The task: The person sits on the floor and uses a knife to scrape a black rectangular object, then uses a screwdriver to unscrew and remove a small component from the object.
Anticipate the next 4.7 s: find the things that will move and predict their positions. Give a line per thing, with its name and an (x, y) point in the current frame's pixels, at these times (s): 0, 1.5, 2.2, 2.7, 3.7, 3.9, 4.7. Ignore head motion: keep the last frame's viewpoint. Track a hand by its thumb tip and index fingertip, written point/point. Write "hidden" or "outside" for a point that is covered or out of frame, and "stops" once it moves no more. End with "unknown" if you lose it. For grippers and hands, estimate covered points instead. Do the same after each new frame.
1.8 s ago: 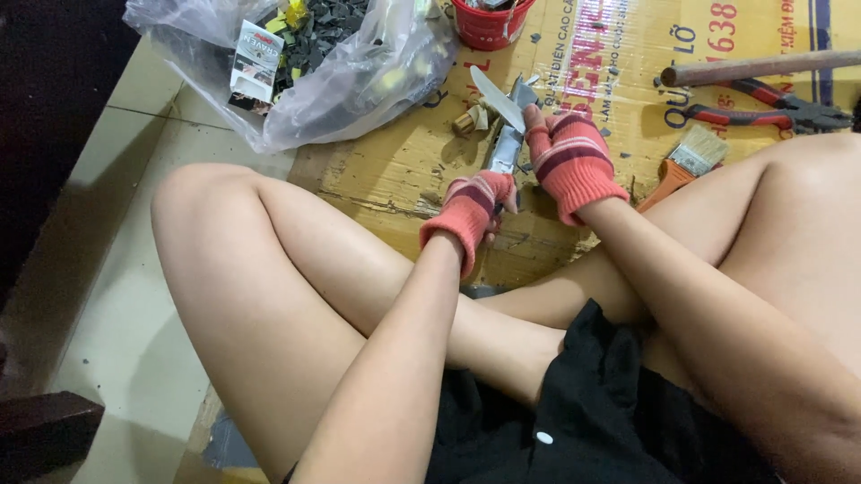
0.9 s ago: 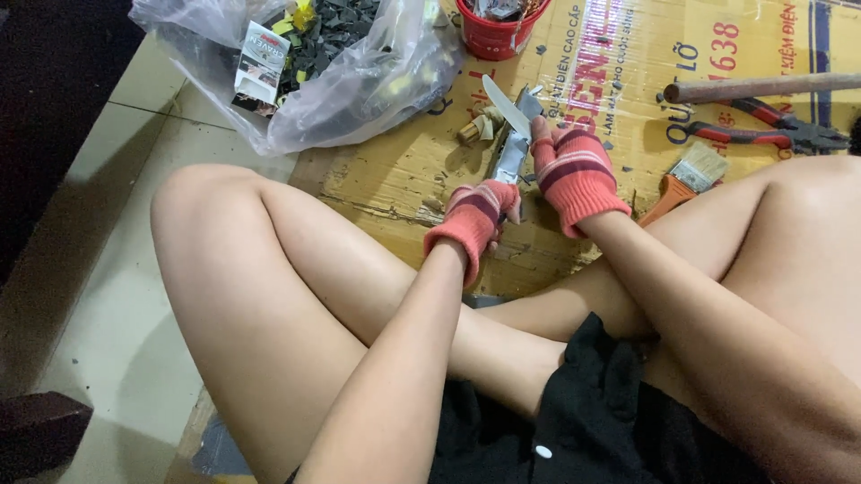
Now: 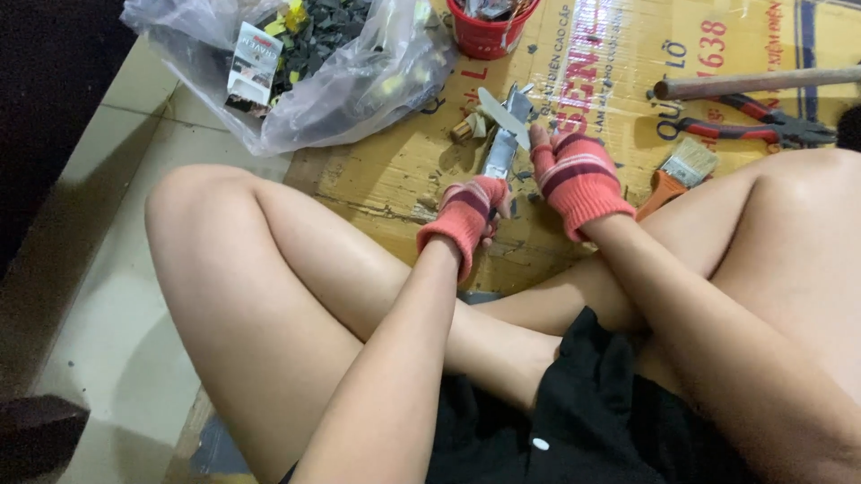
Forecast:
yellow-handled knife: (533, 148) (524, 135) (530, 148) (546, 104) (516, 145) (519, 148) (515, 162)
left hand: (501, 210)/(499, 210) (503, 207)/(501, 206) (500, 204)/(499, 204) (481, 195)/(496, 199) (485, 195)/(492, 195) (487, 196)/(492, 195) (493, 197)/(493, 196)
right hand: (532, 134)/(538, 167) (529, 124)/(531, 160) (530, 134)/(531, 166) (543, 97)/(540, 121) (516, 134)/(528, 166) (520, 135)/(529, 168) (525, 152)/(530, 188)

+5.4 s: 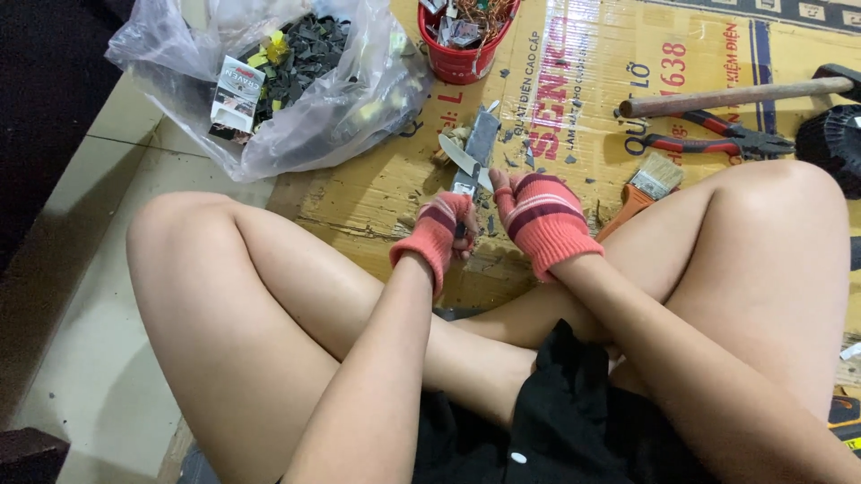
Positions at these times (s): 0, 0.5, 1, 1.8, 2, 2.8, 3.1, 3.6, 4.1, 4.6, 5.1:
yellow-handled knife: (487, 181) (482, 185) (506, 140) (514, 147) (515, 145) (489, 157) (486, 161) (482, 167) (481, 172) (483, 176) (483, 180)
left hand: (473, 220)/(468, 220) (464, 215)/(461, 217) (471, 216)/(467, 220) (475, 220)/(465, 217) (473, 218)/(467, 216) (482, 223)/(482, 231) stops
right hand: (496, 176)/(510, 215) (490, 185)/(501, 216) (507, 149)/(517, 177) (514, 140)/(503, 151) (506, 156)/(505, 167) (498, 153)/(503, 175) (490, 154)/(504, 178) (488, 166)/(503, 193) (485, 170)/(505, 202) (490, 174)/(507, 210) (490, 178)/(507, 213)

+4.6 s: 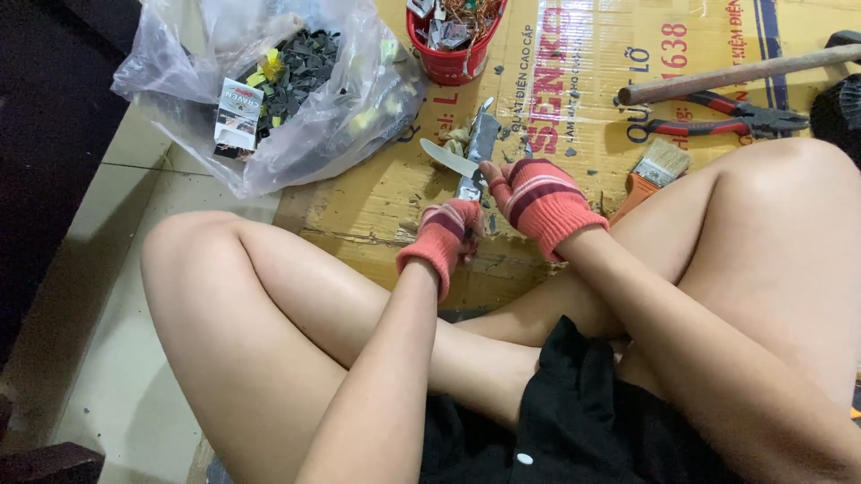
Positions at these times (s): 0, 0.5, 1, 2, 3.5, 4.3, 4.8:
yellow-handled knife: (480, 173) (480, 178) (480, 180) (485, 186) (513, 115) (477, 161) (480, 161)
right hand: (486, 171)/(507, 205) (487, 175)/(508, 208) (492, 180)/(510, 211) (494, 183)/(512, 214) (511, 132)/(523, 148) (486, 164)/(494, 182) (493, 160)/(498, 180)

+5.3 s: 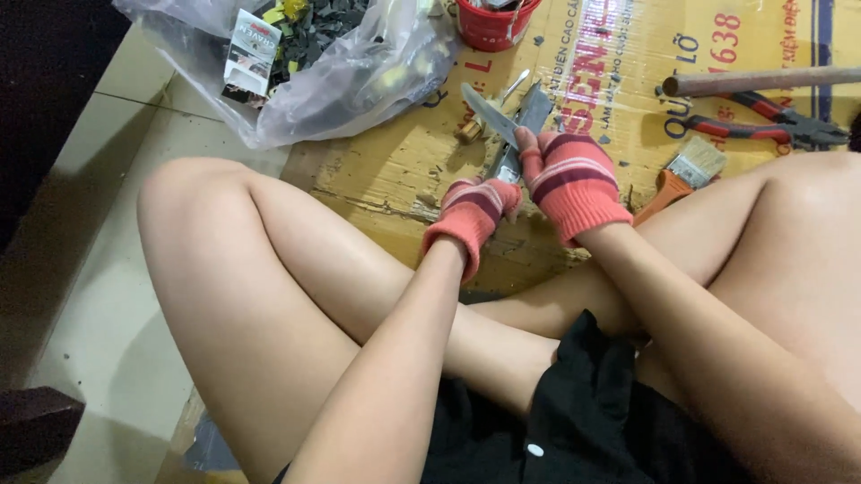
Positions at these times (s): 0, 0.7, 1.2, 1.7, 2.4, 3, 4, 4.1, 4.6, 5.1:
yellow-handled knife: (519, 141) (529, 139) (516, 146) (575, 109) (611, 127) (598, 134) stops
black rectangular electronic module: (518, 142) (517, 141) (512, 138) (521, 141) (478, 128) (474, 135) (494, 160) (495, 161) (495, 167) (498, 167)
screwdriver with wrapped wooden handle: (486, 114) (486, 114) (486, 114) (486, 114) (486, 114) hidden (576, 206) (578, 220) (579, 225) (592, 223)
left hand: (520, 226)/(495, 189) (512, 198)/(496, 189) (508, 198)/(500, 184) (513, 190)/(507, 187) (508, 197)/(504, 195) (507, 205)/(497, 204) (540, 221)/(501, 217) (542, 219)/(501, 215) (543, 222)/(500, 218) (542, 227)/(497, 223)
right hand: (525, 141)/(532, 166) (536, 131)/(543, 170) (517, 146)/(529, 181) (580, 115)/(575, 134) (539, 138)/(532, 115) (516, 114)/(530, 104) (607, 226)/(573, 202) (610, 232)/(579, 219) (600, 232)/(578, 229) (599, 215)/(618, 240)

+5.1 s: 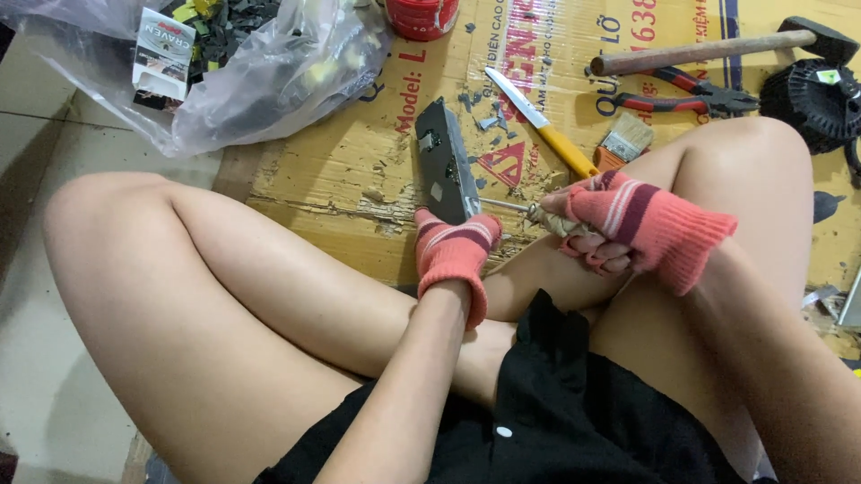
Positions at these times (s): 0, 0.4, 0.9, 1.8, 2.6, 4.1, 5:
screwdriver with wrapped wooden handle: (540, 214) (538, 211) (531, 213) (538, 224) (529, 212) (516, 218) (520, 217)
left hand: (492, 221)/(447, 218) (487, 224)/(443, 221) (488, 227)/(443, 224) (487, 232)/(439, 226) (482, 232)/(431, 224) (479, 225)/(430, 222) (481, 220)/(437, 222)
right hand: (546, 206)/(565, 229) (548, 200)/(566, 223) (549, 202)/(544, 198) (565, 213)/(548, 223) (549, 206)/(556, 215) (526, 223)/(534, 226) (538, 227)/(533, 223)

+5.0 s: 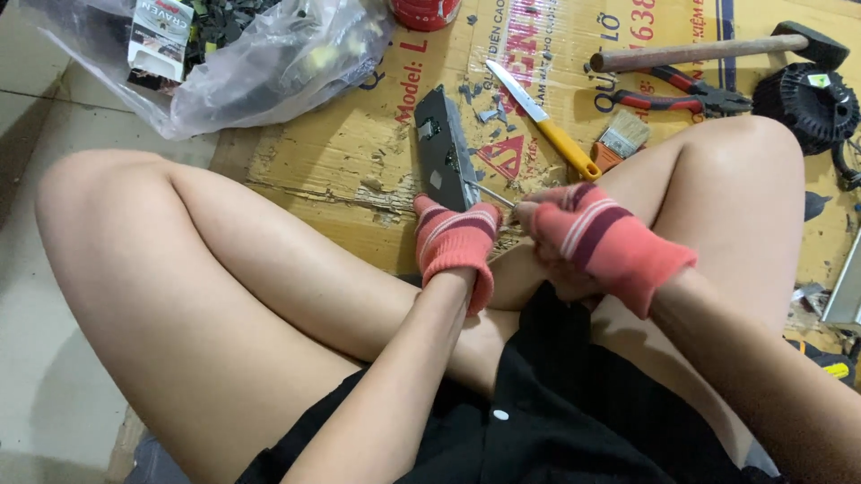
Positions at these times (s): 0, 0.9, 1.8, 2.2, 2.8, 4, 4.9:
screwdriver with wrapped wooden handle: (521, 210) (514, 195) (486, 162) (510, 190) (513, 196) (491, 201) (483, 200)
left hand: (477, 214)/(432, 215) (479, 209)/(441, 212) (478, 212)/(438, 213) (476, 217)/(434, 219) (480, 216)/(433, 218) (472, 203)/(440, 217) (468, 195)/(439, 216)
right hand: (536, 221)/(531, 218) (522, 192)/(523, 201) (487, 185)/(485, 160) (521, 194)/(511, 186) (529, 209)/(512, 200) (499, 219)/(499, 207) (480, 217)/(482, 206)

